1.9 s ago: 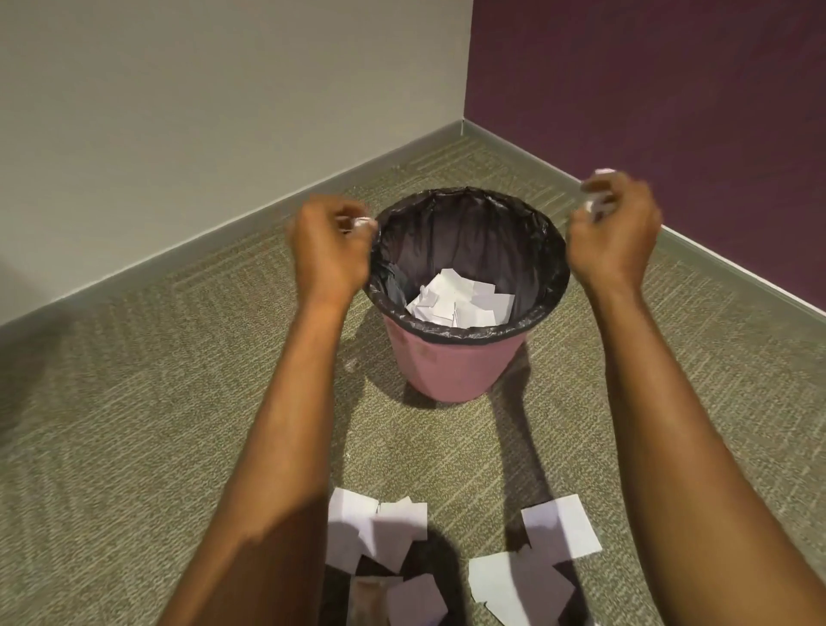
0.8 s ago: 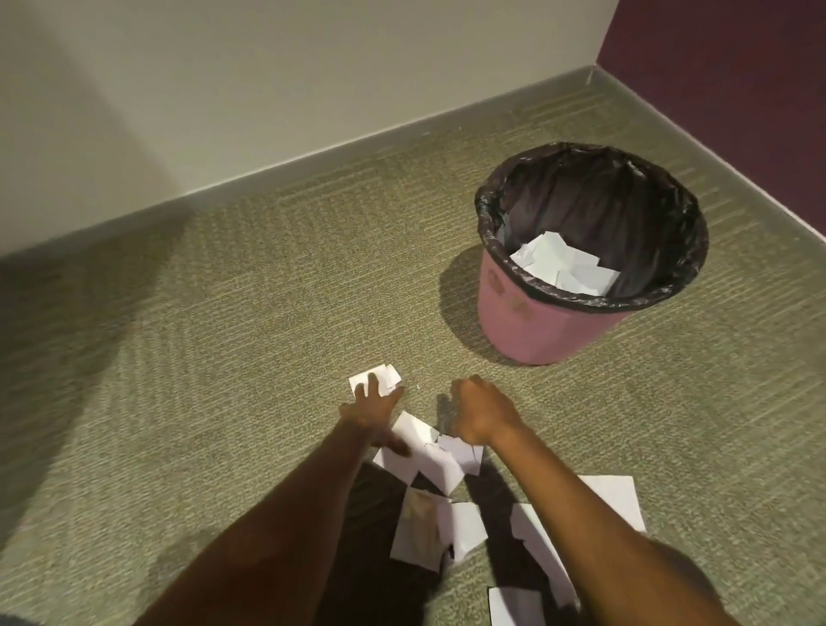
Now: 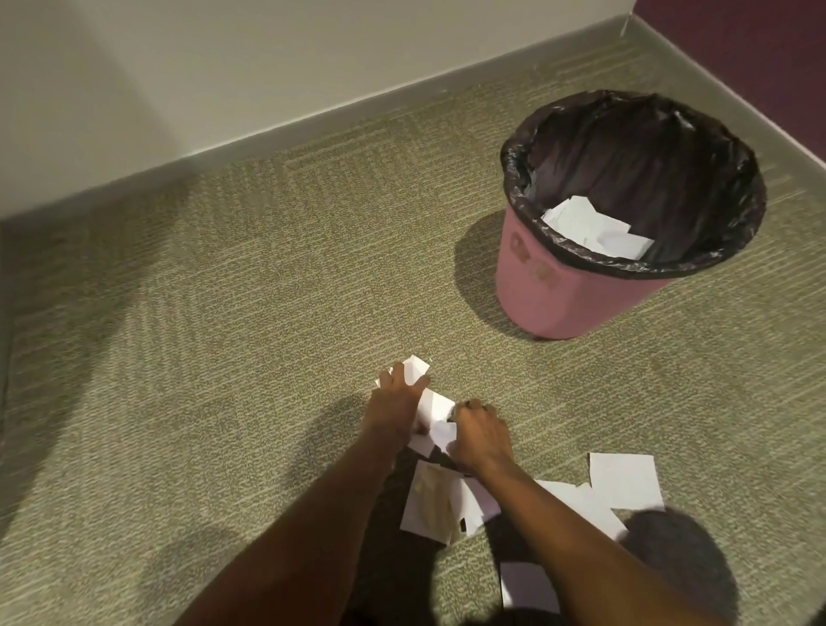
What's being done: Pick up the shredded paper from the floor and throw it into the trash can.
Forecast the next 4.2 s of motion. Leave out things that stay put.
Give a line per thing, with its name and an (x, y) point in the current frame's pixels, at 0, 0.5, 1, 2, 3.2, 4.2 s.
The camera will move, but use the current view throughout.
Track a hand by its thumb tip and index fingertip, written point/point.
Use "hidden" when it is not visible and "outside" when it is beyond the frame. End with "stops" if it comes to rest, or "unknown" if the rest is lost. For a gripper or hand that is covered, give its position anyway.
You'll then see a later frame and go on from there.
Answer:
bunch of white paper scraps: (409, 376) (417, 378) (417, 385) (602, 143) hidden hidden
bunch of white paper scraps: (444, 432) (450, 432) (458, 436) (701, 149) hidden hidden
brownish paper scrap: (434, 499) (434, 499) (434, 499) (434, 499) (448, 502) (489, 506)
bunch of white paper scraps: (576, 506) (576, 506) (576, 506) (576, 506) (554, 511) (542, 502)
left hand: (415, 424)/(426, 374) (420, 422)/(440, 384) (439, 398)/(435, 394) (576, 133)/(591, 120) (482, 517)/(469, 445) (496, 477)/(494, 463)
right hand: (457, 441)/(458, 417) (449, 447)/(460, 423) (454, 415)/(460, 412) (686, 161)/(691, 158) (551, 504)/(552, 452) (555, 487)/(552, 463)

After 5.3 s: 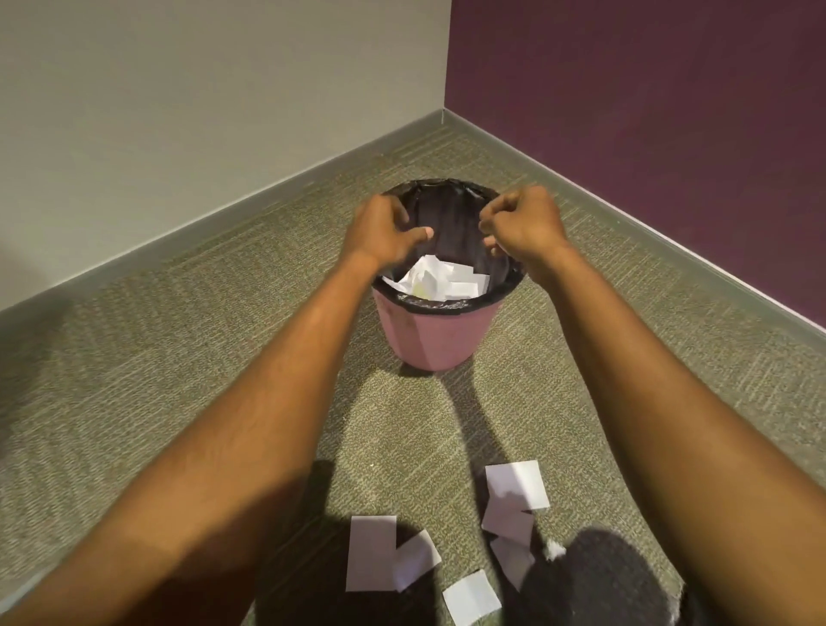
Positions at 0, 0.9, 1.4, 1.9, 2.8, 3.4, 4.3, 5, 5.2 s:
pair of white paper pieces: (387, 555) (388, 551) (384, 565) (417, 548) (424, 204) (414, 263) stops
white square paper pieces: (515, 489) (502, 493) (488, 493) (458, 445) (479, 234) (469, 272) stops
small white paper square: (471, 598) (471, 598) (471, 598) (471, 598) (471, 598) (471, 598) (486, 595) (485, 581) (470, 552)
small torn white paper scraps: (514, 560) (514, 560) (514, 560) (514, 560) (514, 560) (514, 560) (514, 559) (499, 576) (487, 542)
left hand: (422, 229)/(402, 233) (404, 570)/(408, 510) (414, 540)/(421, 516) (429, 517)/(418, 511) (413, 230)/(405, 221) (442, 410)/(428, 426) (459, 625)/(471, 590) (487, 571)/(473, 573) (466, 544)/(458, 538)
right hand: (499, 230)/(487, 235) (502, 534)/(519, 448) (511, 520)/(501, 484) (468, 454)/(466, 440) (467, 239)/(471, 237) (533, 365)/(529, 372) (518, 571)/(544, 531) (503, 553)/(491, 552) (487, 516)/(482, 511)

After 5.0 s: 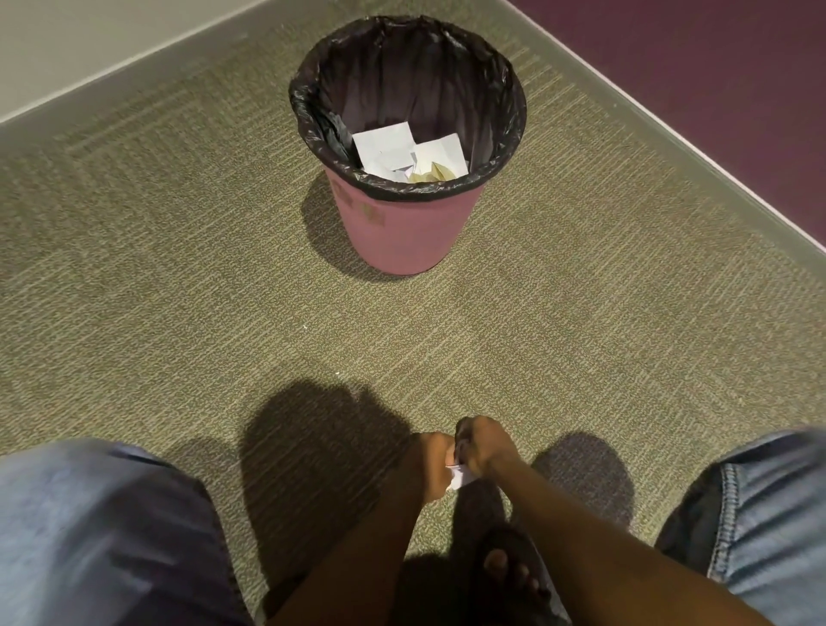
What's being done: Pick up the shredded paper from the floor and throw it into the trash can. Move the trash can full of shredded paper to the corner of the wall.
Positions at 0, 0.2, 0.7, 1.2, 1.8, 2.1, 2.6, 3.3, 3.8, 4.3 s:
pink trash can with black liner: (407, 142) (407, 142) (407, 142) (407, 142) (411, 146) (411, 146) outside hidden hidden hidden
small white paper square: (453, 478) (439, 453) (312, 121) hidden hidden hidden hidden hidden hidden hidden
small torn white paper scraps: (466, 470) (456, 442) (429, 147) hidden hidden hidden hidden hidden hidden hidden
left hand: (455, 467)/(441, 468) (435, 444)/(426, 439) (300, 164)/(302, 144) (378, 95)/(368, 95) (303, 88)/(300, 103) (298, 100)/(296, 98) outside unknown
right hand: (470, 448)/(458, 448) (456, 417)/(451, 413) (447, 172)/(447, 160) (438, 121)/(440, 96) (509, 121)/(514, 134) (513, 135)/(518, 130) outside unknown

